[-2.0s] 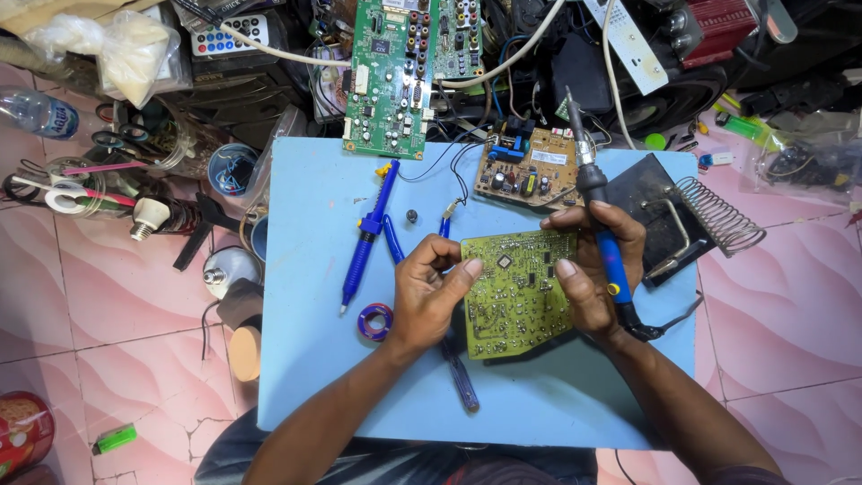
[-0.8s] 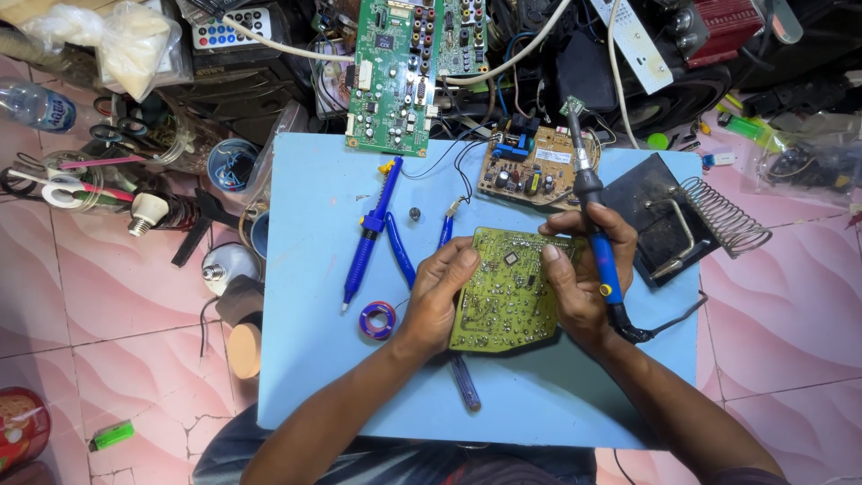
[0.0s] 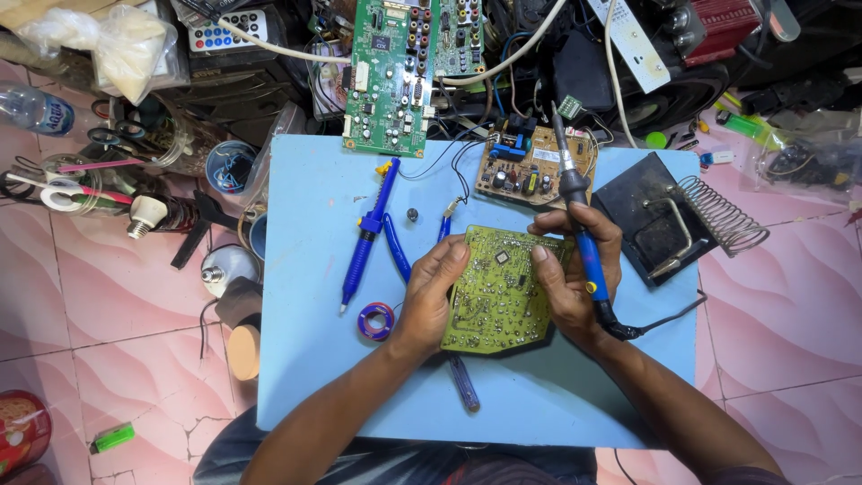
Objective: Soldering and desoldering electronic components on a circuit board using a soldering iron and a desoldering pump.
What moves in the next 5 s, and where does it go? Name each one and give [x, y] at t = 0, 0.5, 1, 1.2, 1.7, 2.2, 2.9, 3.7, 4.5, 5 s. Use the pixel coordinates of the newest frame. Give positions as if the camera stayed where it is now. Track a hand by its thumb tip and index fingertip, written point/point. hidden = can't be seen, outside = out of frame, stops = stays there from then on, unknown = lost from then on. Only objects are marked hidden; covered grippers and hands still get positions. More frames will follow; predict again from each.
yellow-green circuit board: [502, 288] [493, 277] [496, 281] [498, 282] [496, 282] [492, 272] [490, 270] stops
blue and black soldering iron: [580, 220] [602, 237] [608, 237] [623, 236] [600, 263] [601, 256] [597, 255] [590, 255] [590, 254] [585, 270]
left hand: [457, 248]/[484, 245] [446, 239]/[469, 241] [459, 237]/[484, 245] [454, 243]/[476, 245] [453, 237]/[476, 238] [452, 234]/[470, 239] [450, 231]/[466, 238] [454, 228]/[470, 232] [450, 229]/[466, 234] [441, 228]/[456, 231]
right hand: [538, 246]/[576, 206] [652, 289]/[607, 221] [647, 251]/[617, 211] [642, 244]/[635, 214] [616, 263]/[607, 242] [635, 251]/[615, 247] [619, 245]/[607, 244] [612, 249]/[603, 244] [611, 249]/[601, 245] [587, 267]/[589, 258]

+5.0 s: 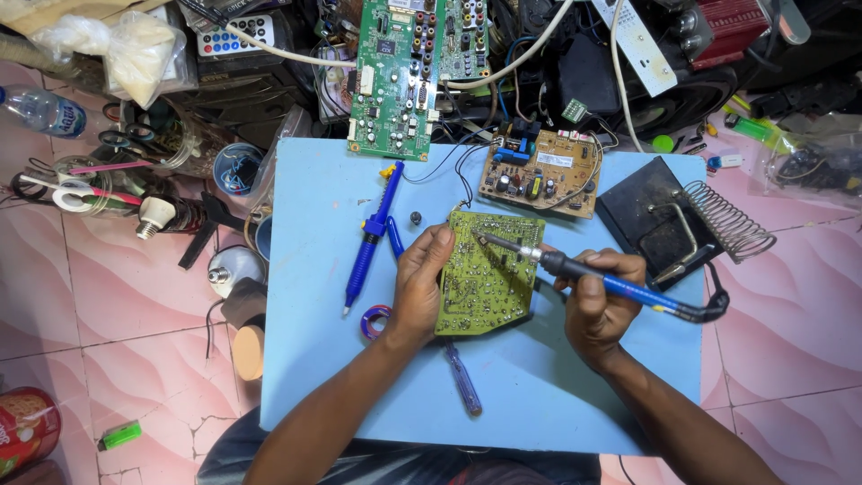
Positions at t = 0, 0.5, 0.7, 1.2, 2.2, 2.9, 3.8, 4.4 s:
blue and black soldering iron: [586, 276] [578, 286] [582, 278] [589, 264] stops
right hand: [588, 274]/[590, 265] [569, 285]/[574, 275] [585, 280]/[582, 270] [594, 260]/[588, 251] [599, 262]/[591, 252] [594, 257]/[590, 248] [582, 265]/[588, 255] [580, 258]/[582, 244]

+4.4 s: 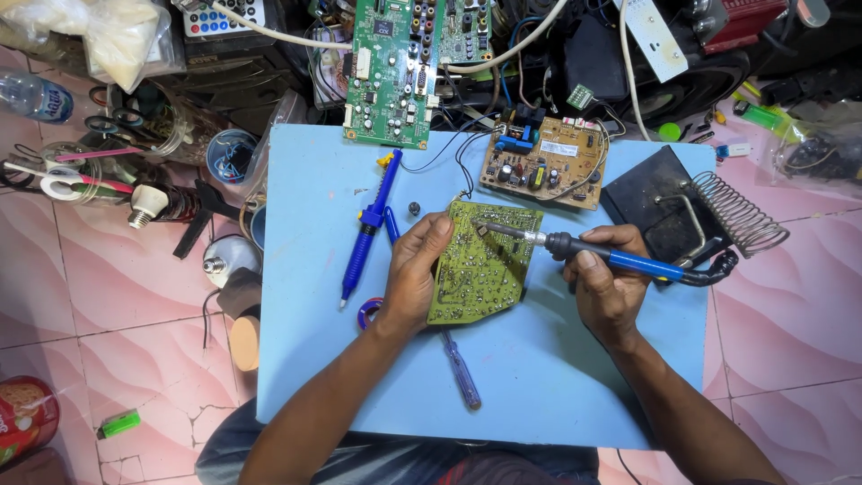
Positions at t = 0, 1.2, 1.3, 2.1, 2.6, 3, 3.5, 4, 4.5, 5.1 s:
left hand: [444, 221]/[456, 230] [448, 219]/[465, 214] [445, 219]/[466, 214] [445, 222]/[460, 222] [455, 231]/[465, 199] [456, 228]/[463, 208] stops

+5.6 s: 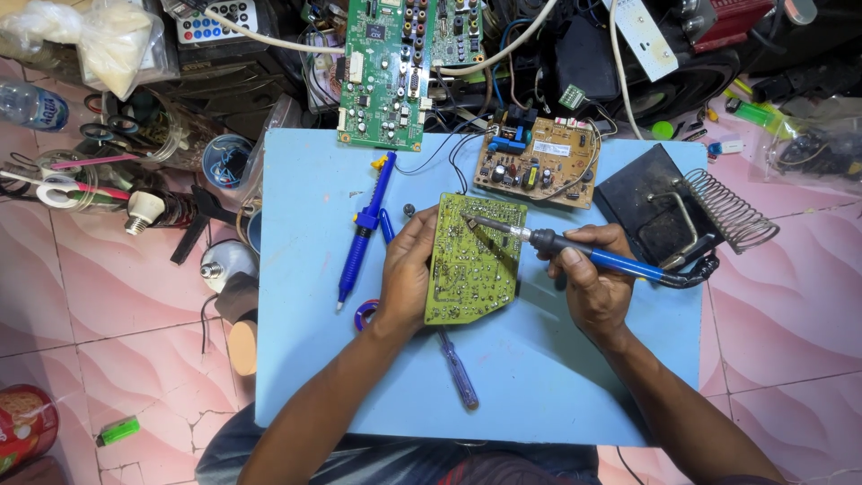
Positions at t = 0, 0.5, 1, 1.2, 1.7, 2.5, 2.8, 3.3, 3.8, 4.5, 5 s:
yellow-green circuit board: [475, 257] [475, 263] [476, 263] [477, 264] [479, 267] [474, 265] [473, 266] [468, 269] [469, 269] [461, 266] [461, 271]
left hand: [429, 219]/[452, 210] [434, 223]/[450, 225] [436, 221]/[451, 224] [439, 222]/[455, 224] [443, 223]/[459, 223] [450, 233]/[458, 231] [449, 232]/[455, 232] [447, 233]/[455, 231] [446, 234]/[454, 232] [438, 223]/[453, 218] [439, 228]/[449, 229]
right hand: [568, 249]/[569, 235] [562, 252]/[561, 240] [570, 250]/[566, 238] [576, 249]/[571, 238] [581, 252]/[579, 241] [591, 252]/[584, 240] [589, 252]/[584, 240] [589, 251]/[583, 241] [588, 249]/[581, 240] [567, 253]/[563, 240] [576, 253]/[571, 242]

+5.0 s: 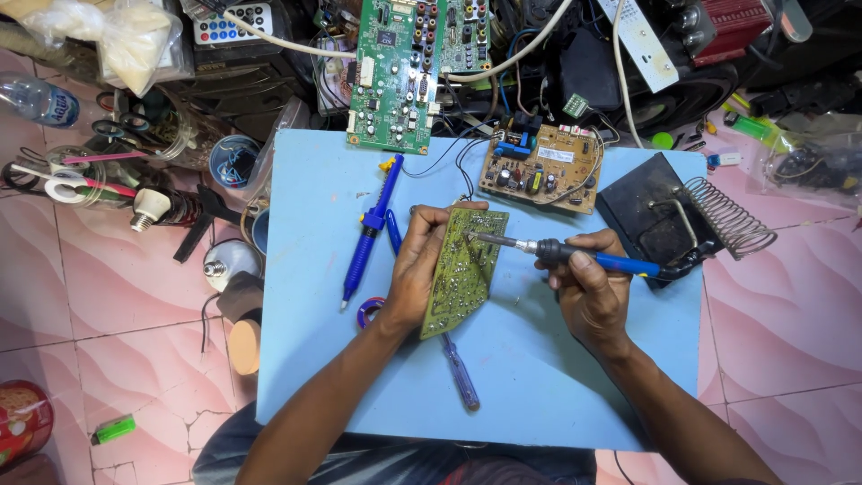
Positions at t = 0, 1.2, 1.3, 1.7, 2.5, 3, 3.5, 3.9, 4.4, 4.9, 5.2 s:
blue and black soldering iron: [576, 256] [575, 256] [576, 256] [575, 255] [573, 255] [576, 255] [575, 255] [578, 254] [573, 261] [563, 289] [562, 298]
right hand: [577, 255]/[571, 245] [576, 256]/[571, 246] [577, 256]/[570, 245] [578, 257]/[571, 246] [573, 256]/[569, 246] [577, 256]/[571, 246] [576, 256]/[571, 246] [576, 254]/[572, 244] [569, 260]/[568, 248] [542, 289]/[557, 276] [539, 292]/[552, 283]

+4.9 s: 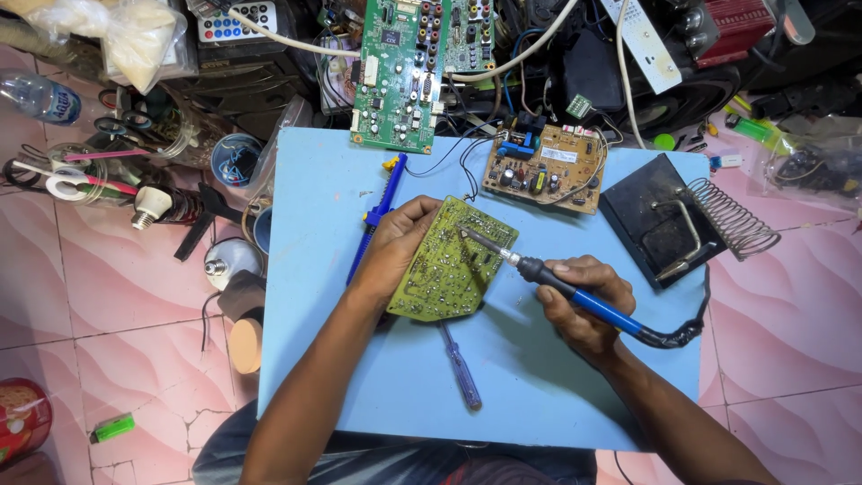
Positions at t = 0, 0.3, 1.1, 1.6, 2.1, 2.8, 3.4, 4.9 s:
yellow-green circuit board: [454, 261] [455, 266] [459, 265] [458, 262] [472, 265] [490, 275] [518, 279] [517, 274]
blue and black soldering iron: [566, 288] [565, 297] [566, 295] [568, 292] [574, 290] [595, 287] [598, 279] [605, 272]
blue desoldering pump: [372, 226] [372, 226] [372, 226] [372, 226] [372, 226] [372, 226] [372, 226] [415, 220]
left hand: [441, 214]/[455, 216] [443, 217]/[456, 220] [446, 216]/[457, 218] [435, 212]/[459, 213] [446, 217]/[466, 216] [461, 230]/[476, 238] [473, 239]/[477, 249] [404, 194]/[423, 182]
right hand: [545, 288]/[560, 275] [542, 291]/[555, 282] [547, 294]/[560, 286] [548, 287]/[559, 280] [554, 287]/[567, 277] [588, 287]/[593, 276] [593, 280]/[597, 265] [595, 267]/[604, 254]

